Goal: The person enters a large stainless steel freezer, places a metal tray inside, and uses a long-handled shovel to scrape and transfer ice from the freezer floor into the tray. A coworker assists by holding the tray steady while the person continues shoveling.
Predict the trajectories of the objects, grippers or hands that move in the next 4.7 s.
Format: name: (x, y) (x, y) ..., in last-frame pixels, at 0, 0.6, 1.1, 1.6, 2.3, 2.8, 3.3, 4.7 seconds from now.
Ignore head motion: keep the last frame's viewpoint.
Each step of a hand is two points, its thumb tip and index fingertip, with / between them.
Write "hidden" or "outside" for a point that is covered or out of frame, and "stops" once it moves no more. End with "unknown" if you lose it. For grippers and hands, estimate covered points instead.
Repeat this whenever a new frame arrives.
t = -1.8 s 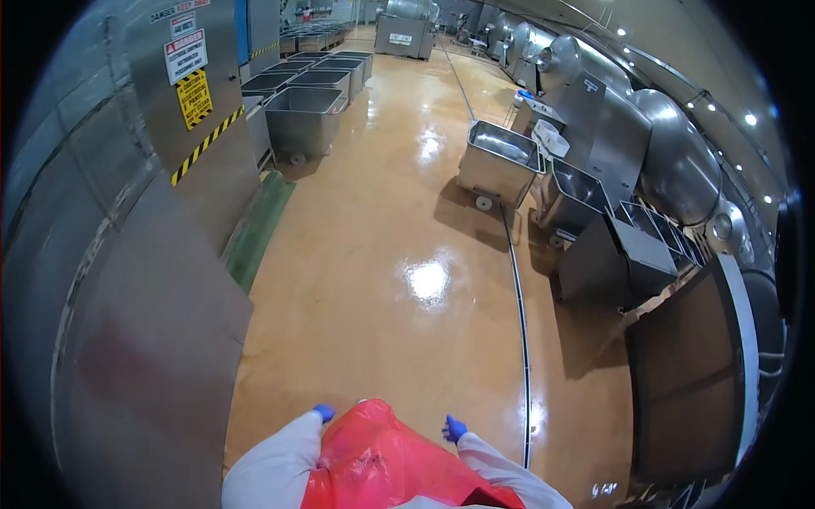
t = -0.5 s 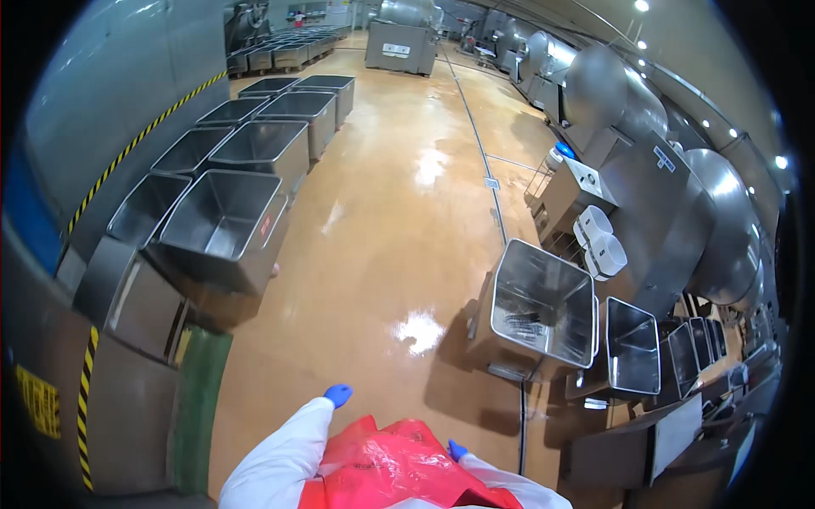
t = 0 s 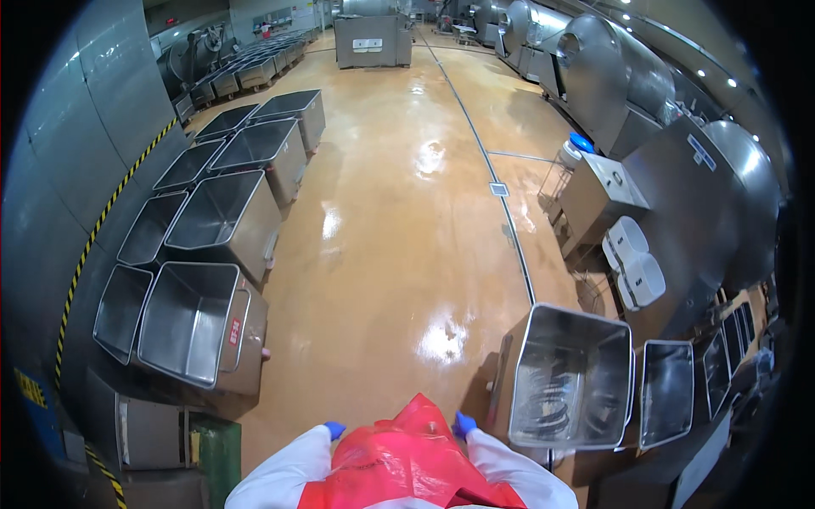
left hand: (347, 431)/(343, 436) (342, 257)/(340, 265) (347, 177)/(344, 182) (339, 154)/(337, 157) (333, 97)/(332, 100) (316, 92)/(314, 96) (308, 92)/(310, 94) (233, 97)/(234, 100)
right hand: (455, 411)/(452, 421) (426, 251)/(425, 261) (419, 188)/(414, 194) (386, 106)/(385, 111) (382, 101)/(382, 105) (354, 69)/(355, 72) (343, 80)/(344, 79) (257, 91)/(259, 92)

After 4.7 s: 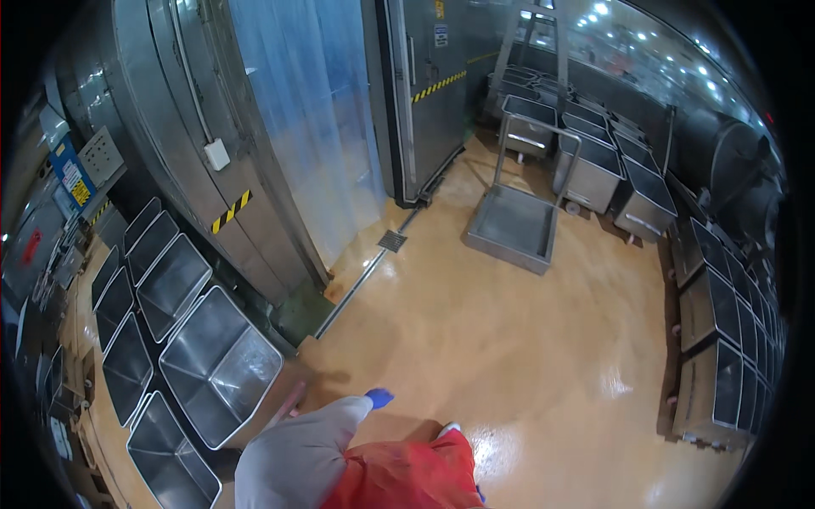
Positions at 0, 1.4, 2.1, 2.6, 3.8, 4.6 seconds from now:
translucent plastic strip curtain: (321, 127) (321, 127) (268, 65) (255, 64) (337, 73) (321, 150)
left hand: (397, 397)/(390, 398) (324, 104)/(318, 94) (268, 93)/(260, 87) (255, 93)/(248, 87) (272, 97)/(264, 92) (391, 182)/(390, 182)
right hand: (479, 477)/(469, 483) (362, 138)/(361, 138) (332, 69)/(333, 66) (347, 61)/(346, 64) (317, 93)/(315, 101) (456, 176)/(455, 184)

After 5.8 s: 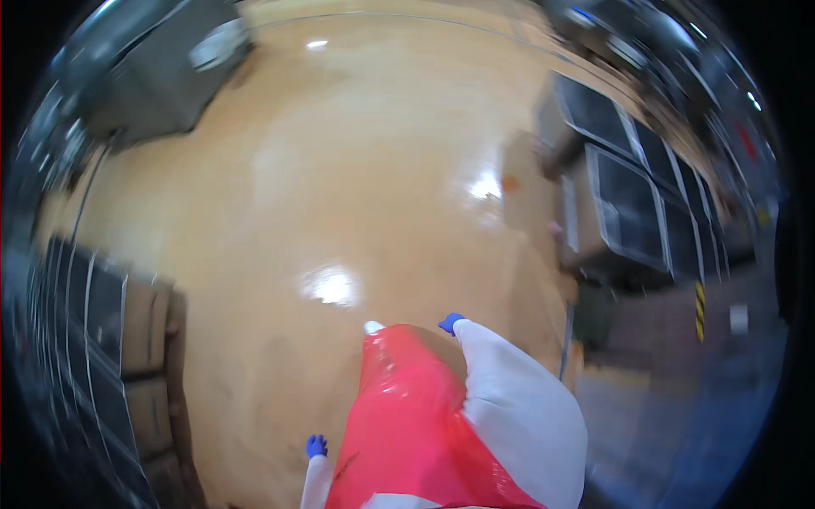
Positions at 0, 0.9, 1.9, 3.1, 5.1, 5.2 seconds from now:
stainless steel wheeled tub: (125, 318) (125, 318) (124, 296) (194, 333) (468, 404) (472, 410)
left hand: (320, 432)/(314, 430) (204, 340)/(208, 342) (142, 277)/(152, 281) (194, 302)/(202, 306) (423, 360)/(433, 346) (432, 366)/(441, 351)
right hand: (440, 325)/(447, 326) (193, 269)/(198, 256) (148, 272)/(142, 271) (158, 257)/(164, 259) (383, 422)/(399, 435) (390, 427)/(406, 438)

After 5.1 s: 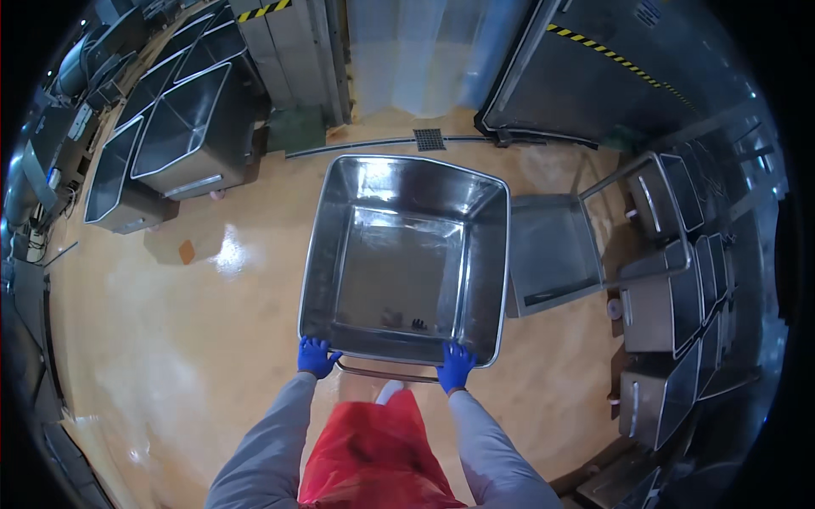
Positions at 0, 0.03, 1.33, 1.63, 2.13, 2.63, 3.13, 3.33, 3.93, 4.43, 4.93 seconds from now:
stainless steel wheeled tub: (405, 260) (411, 252) (422, 77) (425, 68) (438, 42) (438, 42) (450, 35) (443, 30) (456, 25) (486, 23) (513, 31)
translucent plastic strip curtain: (427, 53) (427, 53) (427, 53) (427, 53) outside outside outside outside outside outside hidden
left hand: (342, 356)/(328, 346) (345, 345)/(331, 336) (407, 53)/(401, 46) outside outside (383, 6)/(375, 4) (400, 16)/(392, 11) (391, 9)/(388, 4) outside (440, 4)/(436, 0) (470, 15)/(468, 16)
right hand: (438, 366)/(447, 345) (441, 356)/(449, 336) (447, 71)/(459, 76) (442, 53)/(454, 60) outside (500, 12)/(503, 13) (483, 34)/(490, 37) (472, 27)/(482, 29) (468, 31)/(473, 33) (500, 29)/(507, 33) (526, 37)/(531, 41)

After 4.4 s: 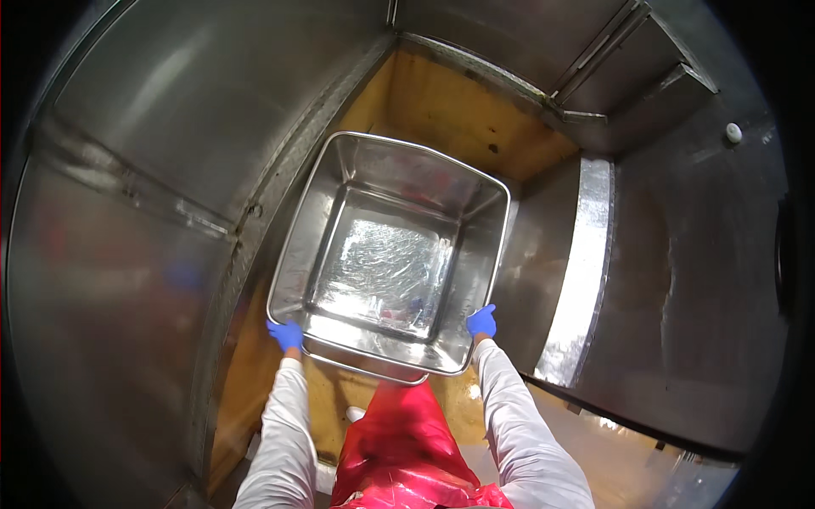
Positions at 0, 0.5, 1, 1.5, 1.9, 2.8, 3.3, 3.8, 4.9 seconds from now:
stainless steel wheeled tub: (391, 255) (425, 208) (446, 177) (406, 152) (422, 158) stops
hinged stainless steel gate: (216, 102) (216, 102) (216, 102) (216, 102) (216, 102) (627, 28) (587, 69) (586, 71) outside
left hand: (291, 321)/(270, 316) (340, 257)/(335, 258) (361, 213)/(337, 212) (356, 183)/(326, 190) (328, 158)/(320, 157) unknown
right hand: (479, 314)/(495, 312) (506, 257)/(520, 258) (508, 265)/(531, 251) (507, 224)/(524, 210) outside outside outside outside outside/(625, 2)

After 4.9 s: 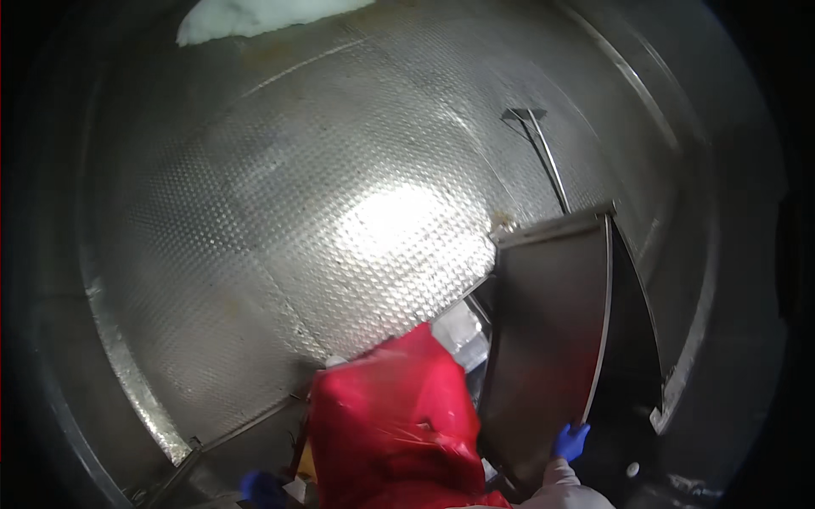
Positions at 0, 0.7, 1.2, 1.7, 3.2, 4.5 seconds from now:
hinged stainless steel gate: (545, 350) (541, 269) (549, 348) stops
long-handled metal ice scraper: (548, 159) (548, 159) (548, 159) (548, 159) (554, 67) (399, 43)
left hand: (274, 481)/(267, 480) (342, 270)/(334, 282) (413, 154)/(407, 160) (524, 64)/(523, 68) (578, 88)/(570, 93) (359, 1)/(353, 2)
right hand: (572, 426)/(579, 427) (597, 282)/(607, 279) (586, 193)/(589, 201) (572, 171)/(572, 179) (563, 55)/(568, 62) (580, 154)/(590, 158)

